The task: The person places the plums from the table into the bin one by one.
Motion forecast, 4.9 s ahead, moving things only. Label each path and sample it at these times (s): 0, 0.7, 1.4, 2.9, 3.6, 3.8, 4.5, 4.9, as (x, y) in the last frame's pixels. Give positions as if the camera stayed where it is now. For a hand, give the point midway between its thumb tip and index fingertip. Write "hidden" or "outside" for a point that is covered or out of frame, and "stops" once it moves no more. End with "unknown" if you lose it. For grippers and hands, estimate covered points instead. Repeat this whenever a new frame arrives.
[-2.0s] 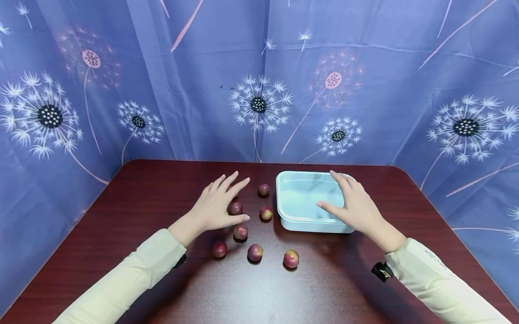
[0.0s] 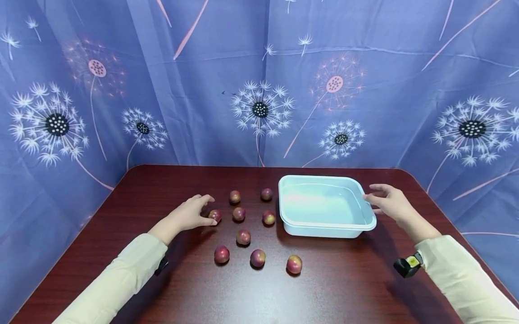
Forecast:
red-yellow plum: (215, 216) (215, 216) (214, 216) (223, 203) (225, 199) (228, 197) (245, 189) (260, 187)
left hand: (218, 211) (218, 215) (217, 217) (227, 203) (227, 195) (231, 195) (246, 186) (261, 183)

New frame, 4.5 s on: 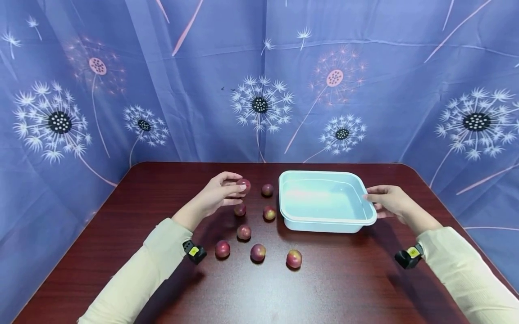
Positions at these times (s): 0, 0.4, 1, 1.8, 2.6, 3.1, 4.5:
red-yellow plum: (244, 185) (259, 182) (285, 174) (316, 180) (319, 194) (320, 204) (317, 214)
left hand: (246, 182) (260, 179) (287, 171) (319, 177) (324, 193) (326, 203) (321, 212)

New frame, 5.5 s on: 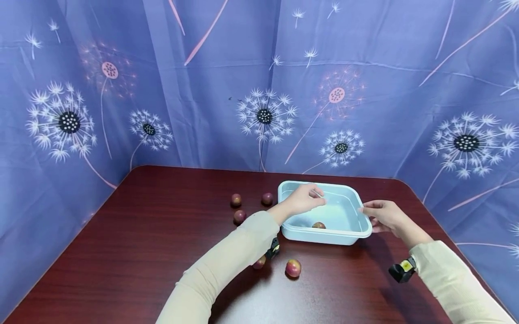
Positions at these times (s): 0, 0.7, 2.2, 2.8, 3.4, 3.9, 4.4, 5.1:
red-yellow plum: (293, 267) (293, 267) (294, 267) (297, 269) (299, 270) (299, 270) (302, 266) (304, 268)
left hand: (328, 199) (327, 218) (300, 272) (301, 273) (304, 275) (306, 272) (309, 266) (309, 264)

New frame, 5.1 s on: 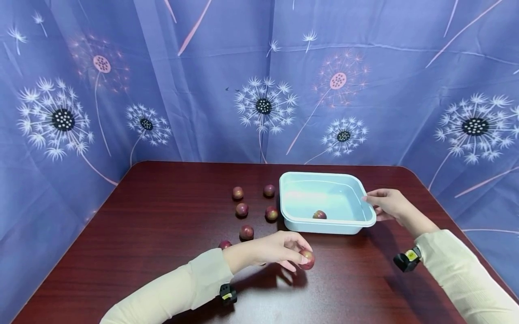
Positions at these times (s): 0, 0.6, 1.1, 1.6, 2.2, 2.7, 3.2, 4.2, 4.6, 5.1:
red-yellow plum: (307, 260) (307, 250) (311, 234) (311, 209) (311, 195) (315, 192) (317, 192) (316, 201) (316, 204) (314, 206)
left hand: (311, 257) (312, 247) (316, 230) (316, 205) (316, 192) (320, 189) (322, 189) (322, 198) (319, 203) (314, 206)

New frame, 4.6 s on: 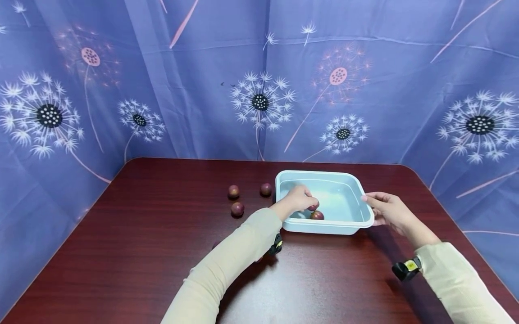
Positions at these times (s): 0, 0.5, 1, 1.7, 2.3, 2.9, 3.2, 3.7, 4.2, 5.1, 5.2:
left hand: (317, 203) (312, 206) (312, 203) (318, 189) (308, 186) (300, 200) (295, 208) (273, 225) (264, 243) (261, 259) (262, 259)

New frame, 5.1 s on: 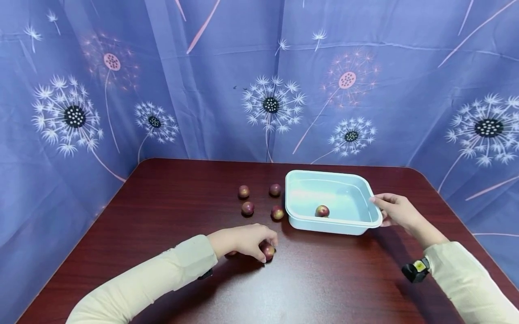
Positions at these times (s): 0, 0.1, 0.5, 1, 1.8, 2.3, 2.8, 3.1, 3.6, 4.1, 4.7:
purple-yellow plum: (268, 252) (268, 252) (272, 247) (274, 237) (280, 227) (282, 225) (291, 214) (294, 211) (298, 201) (301, 194) (309, 194)
left hand: (272, 256) (273, 256) (277, 251) (281, 238) (285, 225) (287, 222) (296, 213) (299, 209) (303, 199) (306, 191) (316, 193)

